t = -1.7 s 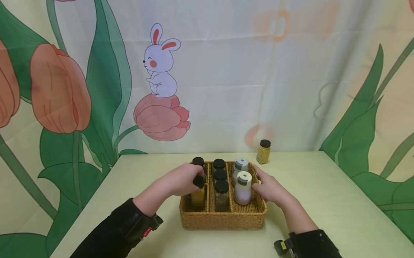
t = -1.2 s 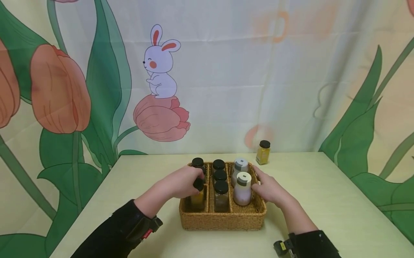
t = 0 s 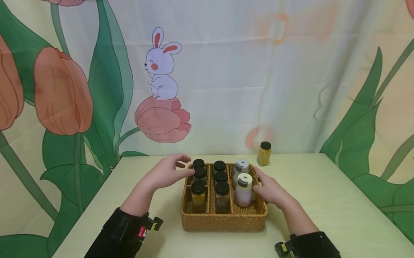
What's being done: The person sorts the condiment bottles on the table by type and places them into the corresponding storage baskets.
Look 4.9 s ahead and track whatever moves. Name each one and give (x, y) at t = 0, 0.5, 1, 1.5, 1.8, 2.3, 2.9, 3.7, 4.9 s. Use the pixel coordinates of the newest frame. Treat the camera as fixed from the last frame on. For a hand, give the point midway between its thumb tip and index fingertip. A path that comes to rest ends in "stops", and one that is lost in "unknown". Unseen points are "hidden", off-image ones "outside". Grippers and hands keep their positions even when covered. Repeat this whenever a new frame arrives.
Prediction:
left hand: (193, 165) (186, 167) (191, 177) stops
right hand: (252, 174) (252, 174) (252, 174) (252, 175) (255, 167) (259, 147) (258, 144) (258, 148) (261, 150)

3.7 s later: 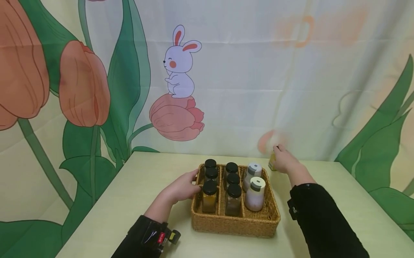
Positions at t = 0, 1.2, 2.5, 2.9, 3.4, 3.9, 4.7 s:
black-lidded jar of light yellow seasoning: (274, 160) (277, 165) (278, 150) (268, 147) (250, 152) (241, 156) (215, 182)
right hand: (271, 152) (274, 154) (275, 139) (266, 136) (247, 140) (238, 147) (211, 170)

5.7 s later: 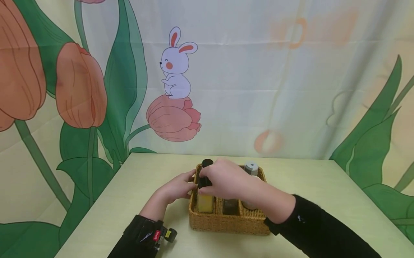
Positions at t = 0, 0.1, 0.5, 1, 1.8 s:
black-lidded jar of light yellow seasoning: (206, 196) (206, 198) (204, 202) (203, 205) (202, 205)
right hand: (201, 185) (201, 187) (201, 194) (201, 198) (203, 200)

